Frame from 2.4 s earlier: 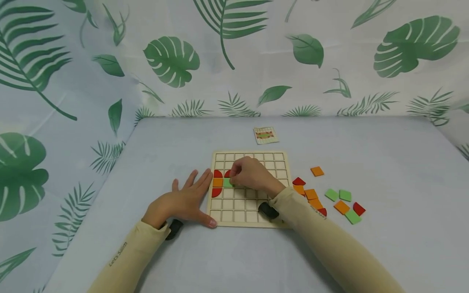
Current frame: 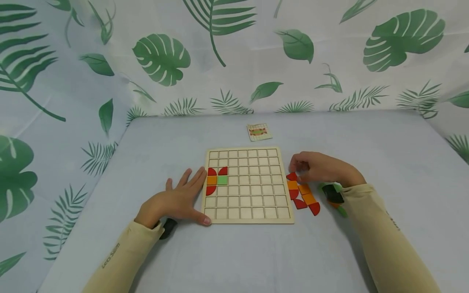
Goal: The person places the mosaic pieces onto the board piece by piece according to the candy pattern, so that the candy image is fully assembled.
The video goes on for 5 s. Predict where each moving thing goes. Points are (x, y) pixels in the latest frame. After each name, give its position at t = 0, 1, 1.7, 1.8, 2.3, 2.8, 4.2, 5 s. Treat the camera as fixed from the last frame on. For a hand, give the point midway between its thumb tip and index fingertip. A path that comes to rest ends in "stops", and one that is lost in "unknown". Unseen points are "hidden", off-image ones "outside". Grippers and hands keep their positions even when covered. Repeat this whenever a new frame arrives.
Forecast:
red quarter-circle tile: (292, 177) (280, 171) (253, 176) (248, 178) (229, 186) (223, 189) stops
right hand: (301, 178) (291, 169) (265, 175) (261, 176) (241, 183) (235, 186) (249, 166) (307, 159)

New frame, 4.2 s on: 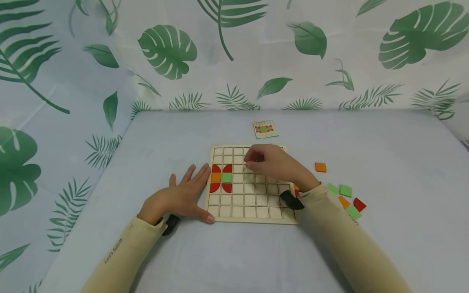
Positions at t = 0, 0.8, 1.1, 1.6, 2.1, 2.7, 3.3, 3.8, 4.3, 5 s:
orange square tile: (320, 167) (320, 167) (319, 167) (314, 161) (310, 160) (298, 154) (274, 149) (254, 156) (242, 163) (238, 167)
right hand: (255, 165) (314, 159) (325, 163) (323, 162) (319, 159) (307, 151) (283, 146) (264, 153) (251, 162) (248, 166)

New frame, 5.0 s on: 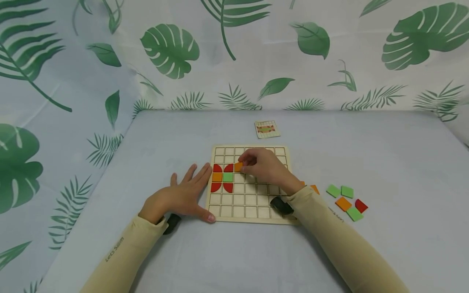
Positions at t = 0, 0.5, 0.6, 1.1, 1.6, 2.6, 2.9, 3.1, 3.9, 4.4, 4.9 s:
green square tile: (333, 191) (333, 191) (333, 191) (333, 191) (333, 191) (333, 191) (329, 188) (326, 186) (284, 176) (259, 166) (241, 170)
right hand: (249, 166) (249, 168) (249, 168) (251, 165) (270, 166) (336, 189) (335, 189) (332, 186) (292, 172) (269, 162) (252, 168)

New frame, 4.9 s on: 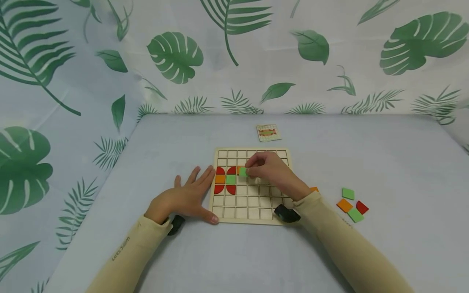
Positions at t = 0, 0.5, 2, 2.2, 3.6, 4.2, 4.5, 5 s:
orange square tile: (302, 188) (302, 188) (302, 188) (302, 188) (300, 172) (291, 167) (276, 170) (256, 177)
right hand: (254, 170) (252, 176) (273, 173) (284, 173) (307, 173) (298, 165) (285, 169) (267, 175)

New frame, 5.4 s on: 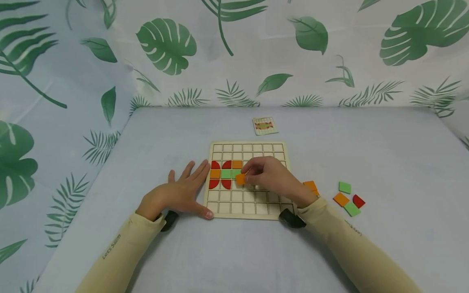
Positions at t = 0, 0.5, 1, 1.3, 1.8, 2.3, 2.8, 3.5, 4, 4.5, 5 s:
orange square tile: (310, 186) (310, 186) (310, 186) (310, 186) (310, 186) (310, 186) (310, 186) (305, 174) (303, 167) (303, 163) (281, 150)
right hand: (252, 177) (249, 180) (248, 182) (248, 180) (257, 179) (287, 171) (306, 174) (310, 170) (310, 168) (312, 160) (290, 147)

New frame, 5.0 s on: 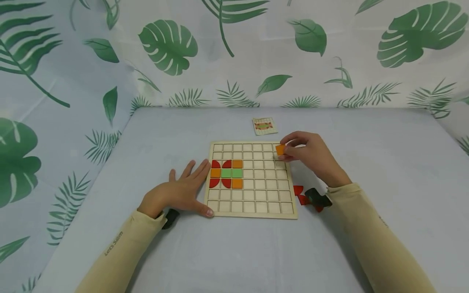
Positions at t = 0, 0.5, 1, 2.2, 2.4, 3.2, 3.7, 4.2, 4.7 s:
orange square tile: (281, 150) (261, 156) (253, 162) (248, 165) stops
green square tile: (343, 187) (343, 187) (343, 187) (343, 187) (343, 187) (343, 187) (343, 187) (336, 177) (325, 170)
right hand: (290, 146) (270, 155) (262, 160) (258, 164) (259, 164) (294, 164) (337, 176) (342, 174) (333, 173)

